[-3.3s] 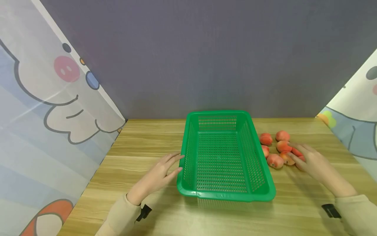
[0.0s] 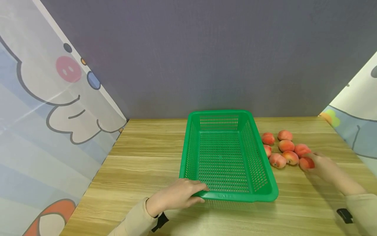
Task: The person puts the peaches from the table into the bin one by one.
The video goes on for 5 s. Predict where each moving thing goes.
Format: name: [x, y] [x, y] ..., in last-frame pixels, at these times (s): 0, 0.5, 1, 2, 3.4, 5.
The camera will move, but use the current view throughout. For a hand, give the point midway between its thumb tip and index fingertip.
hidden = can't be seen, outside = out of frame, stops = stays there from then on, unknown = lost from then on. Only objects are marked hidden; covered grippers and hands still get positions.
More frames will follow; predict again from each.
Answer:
red-orange peach: hidden hidden hidden [289, 134] [236, 118] [203, 127]

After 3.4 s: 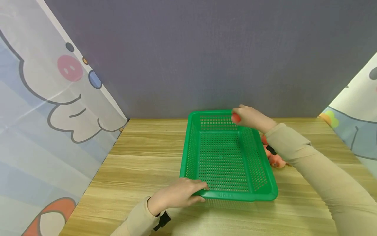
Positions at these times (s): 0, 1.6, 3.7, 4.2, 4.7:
red-orange peach: [236, 118] [204, 127] hidden [200, 134] [202, 133]
right hand: [236, 118] [201, 127] unknown

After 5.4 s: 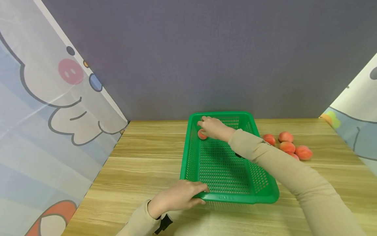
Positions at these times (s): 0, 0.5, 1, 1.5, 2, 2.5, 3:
right hand: [199, 130] [204, 130] [222, 125] [247, 122] [273, 125] [287, 128] [298, 135]

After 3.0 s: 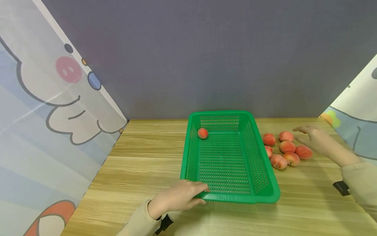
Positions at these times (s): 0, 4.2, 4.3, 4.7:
red-orange peach: [304, 152] hidden hidden [290, 130]

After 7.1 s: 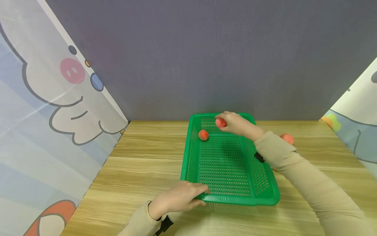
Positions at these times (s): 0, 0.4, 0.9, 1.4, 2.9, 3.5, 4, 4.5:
red-orange peach: [221, 123] [213, 125] [208, 130] [205, 134] [202, 144] stops
right hand: [220, 124] [212, 127] [205, 131] [204, 136] [199, 146] stops

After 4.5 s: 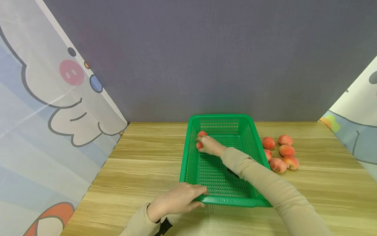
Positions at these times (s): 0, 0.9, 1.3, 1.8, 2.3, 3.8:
right hand: [197, 147] [197, 139] [202, 135] [213, 129] [229, 123] [274, 126]

